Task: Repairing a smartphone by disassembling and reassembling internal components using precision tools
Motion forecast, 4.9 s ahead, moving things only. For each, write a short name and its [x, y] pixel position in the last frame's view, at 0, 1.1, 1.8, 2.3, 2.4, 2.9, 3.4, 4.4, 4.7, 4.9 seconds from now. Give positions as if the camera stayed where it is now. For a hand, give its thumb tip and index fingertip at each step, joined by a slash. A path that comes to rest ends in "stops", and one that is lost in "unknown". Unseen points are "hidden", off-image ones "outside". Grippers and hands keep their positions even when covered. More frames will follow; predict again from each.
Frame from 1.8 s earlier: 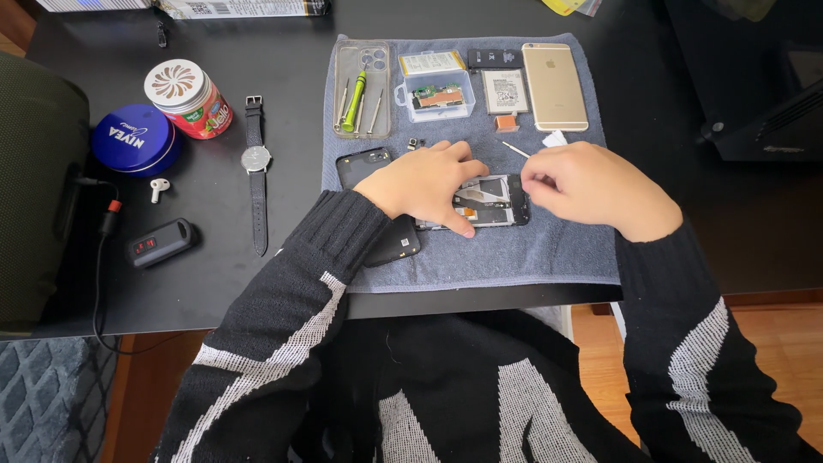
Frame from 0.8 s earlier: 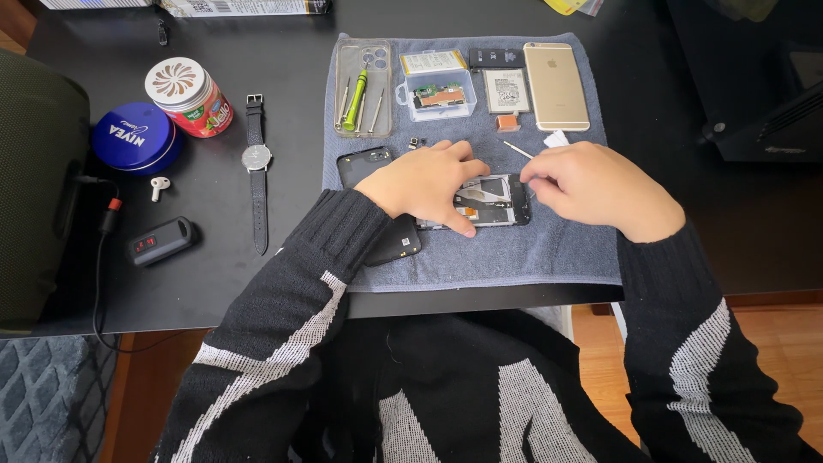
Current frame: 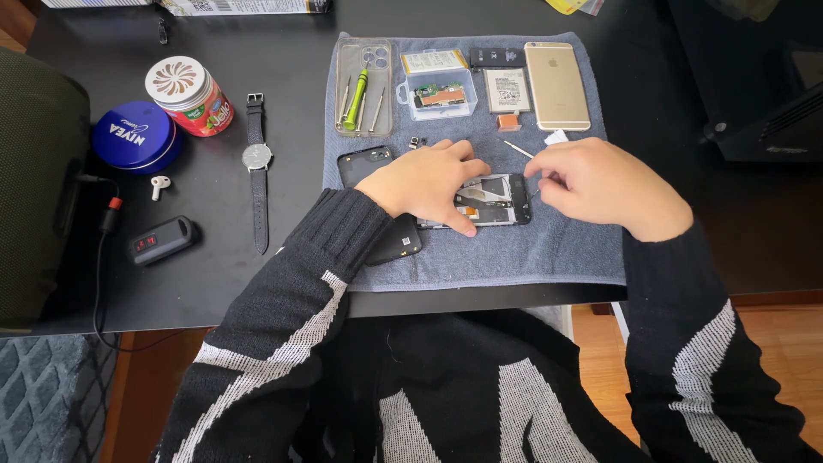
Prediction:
left hand: [475, 238]/[479, 180] [476, 239]/[478, 180] [475, 239]/[478, 180] [480, 237]/[478, 180] [492, 224]/[484, 172] [474, 156]/[467, 163] [416, 98]/[418, 112] [460, 239]/[474, 175] stops
right hand: [541, 184]/[553, 191] [535, 185]/[548, 195] [536, 186]/[543, 192] [539, 180]/[541, 191] [535, 166]/[528, 177] [538, 150]/[523, 159] [546, 151]/[531, 153] [534, 185]/[539, 201] stops

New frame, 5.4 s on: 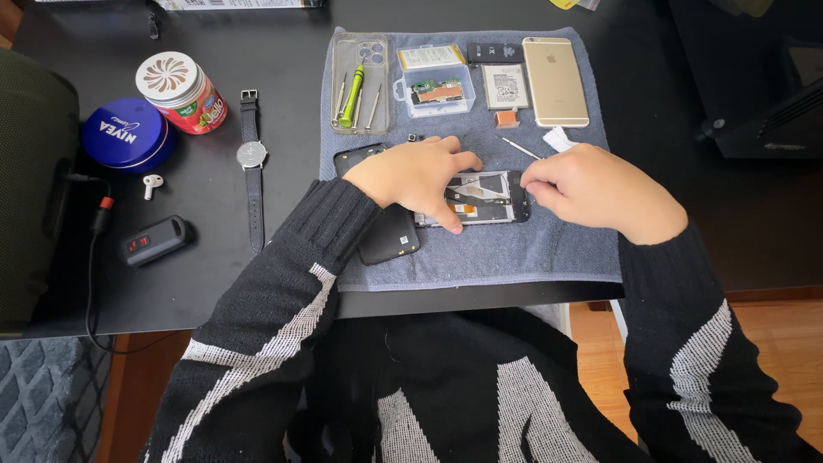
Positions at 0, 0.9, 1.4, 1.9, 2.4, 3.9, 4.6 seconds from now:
left hand: [459, 236]/[473, 170] [460, 237]/[473, 170] [459, 235]/[472, 170] [459, 235]/[472, 171] [460, 235]/[473, 170] [494, 187]/[490, 169] [418, 93]/[415, 102]
right hand: [531, 181]/[542, 202] [538, 194]/[538, 205] [537, 187]/[538, 201] [536, 191]/[543, 206] [539, 190]/[548, 205] [529, 159]/[514, 153] [535, 160]/[517, 151]

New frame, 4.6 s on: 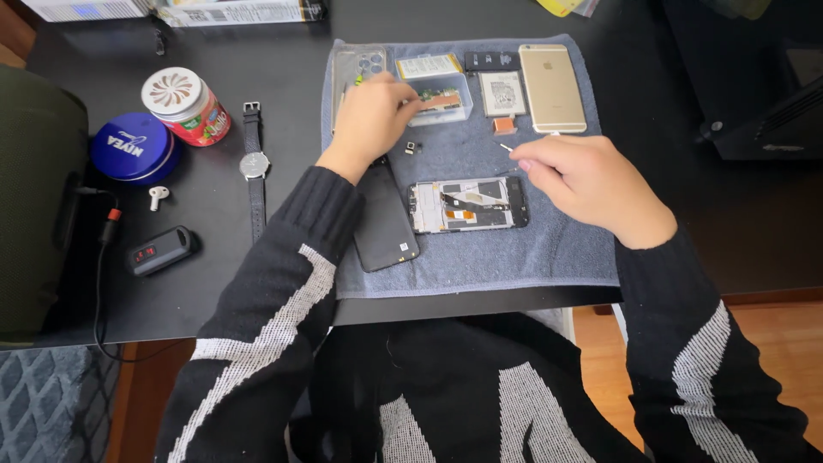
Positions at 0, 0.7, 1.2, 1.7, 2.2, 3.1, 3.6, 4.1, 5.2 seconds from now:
left hand: [416, 101]/[413, 109] [472, 239]/[478, 178] [468, 243]/[478, 178] stops
right hand: [531, 165]/[513, 157] [523, 191]/[536, 206] [521, 191]/[543, 212] [523, 194]/[545, 214] [522, 194]/[543, 213] [522, 201]/[532, 217] [523, 204]/[530, 215] [524, 206]/[532, 216] [522, 200]/[534, 216]

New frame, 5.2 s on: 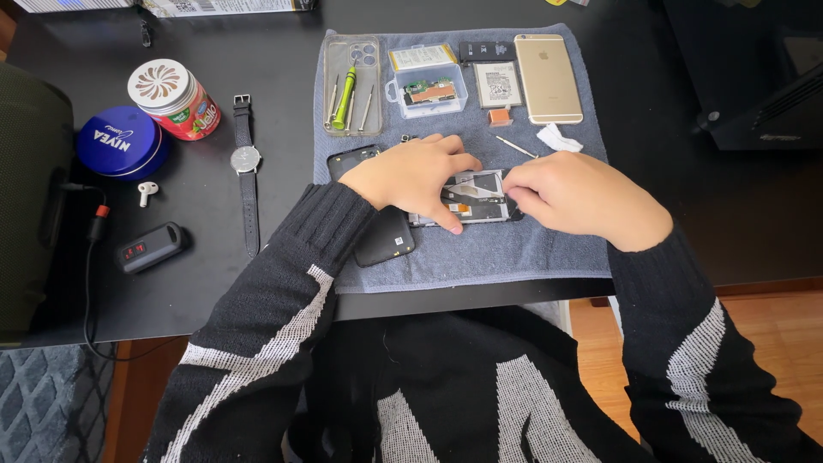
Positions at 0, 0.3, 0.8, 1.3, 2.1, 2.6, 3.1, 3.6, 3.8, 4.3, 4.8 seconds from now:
thin silver screwdriver with dark tip: hidden hidden hidden hidden hidden hidden [519, 168] [537, 140] [539, 140] [543, 152] [538, 177]
left hand: [461, 238]/[473, 172] [461, 238]/[473, 173] [462, 238]/[473, 173] [462, 237]/[472, 174] [462, 236]/[473, 173] [461, 237]/[473, 173] [482, 212]/[490, 167] [451, 118]/[432, 123] [419, 88]/[420, 88] [435, 119]/[435, 92] [444, 240]/[460, 173]
right hand: [519, 193]/[531, 209] [518, 195]/[533, 207] [520, 198]/[533, 206] [523, 185]/[540, 202] [525, 180]/[544, 202] [521, 184]/[542, 203] [521, 161]/[511, 161] [550, 126]/[537, 128] [547, 127]/[535, 132] [548, 144]/[534, 143] [546, 175]/[544, 171]

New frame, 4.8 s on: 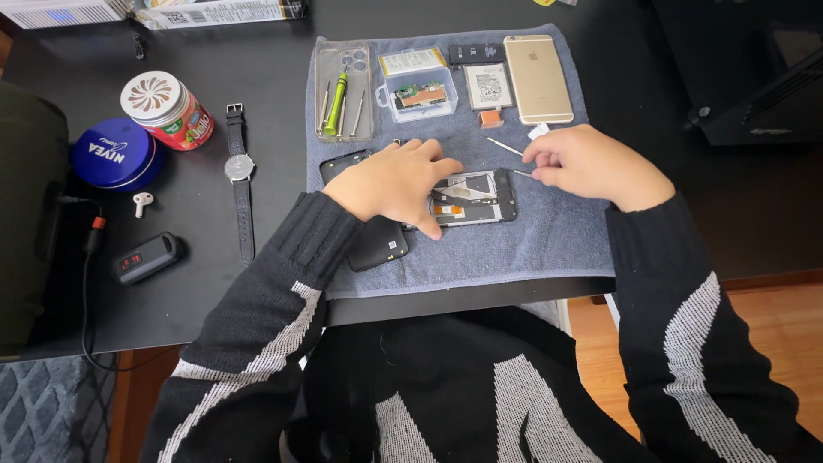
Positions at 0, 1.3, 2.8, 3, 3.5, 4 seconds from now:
small black phone speaker cover: [504, 194] [485, 246] [489, 234] stops
left hand: [438, 242]/[453, 175] [426, 211]/[431, 174] [454, 249]/[455, 237] [450, 248]/[454, 236] stops
right hand: [539, 174]/[536, 170] [494, 257]/[499, 242] [479, 252]/[480, 234] stops

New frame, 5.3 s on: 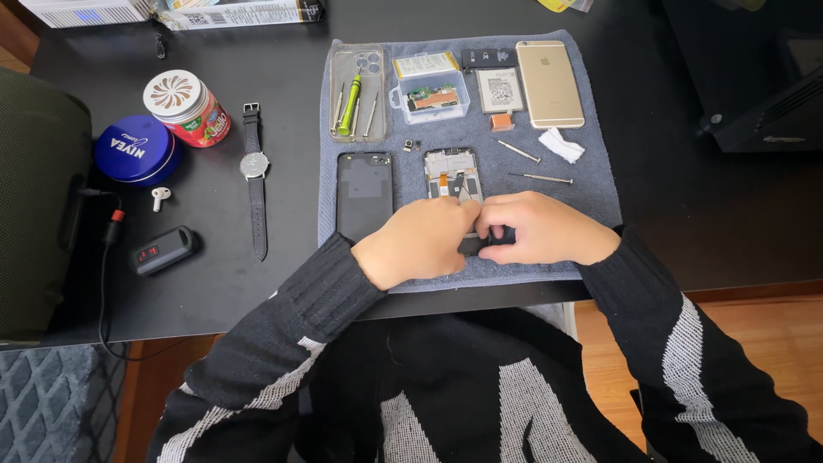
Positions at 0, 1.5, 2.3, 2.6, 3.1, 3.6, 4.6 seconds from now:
silver flat-tip precision screwdriver: [519, 150] [519, 150] [519, 150] [517, 150] [513, 142] [512, 152] [482, 212]
small black phone speaker cover: [473, 243] [440, 97] [432, 98] stops
left hand: [455, 253]/[464, 226] [424, 118]/[432, 105] [419, 221]/[435, 221] [422, 233]/[436, 222] [448, 229]/[455, 220] [443, 212]/[446, 204] [457, 219]/[455, 222]
right hand: [485, 251]/[490, 240] [486, 202]/[479, 196] [534, 169]/[527, 162] [527, 159]/[522, 144] [527, 153]/[516, 144] [527, 153]/[517, 154] [488, 211]/[482, 215]

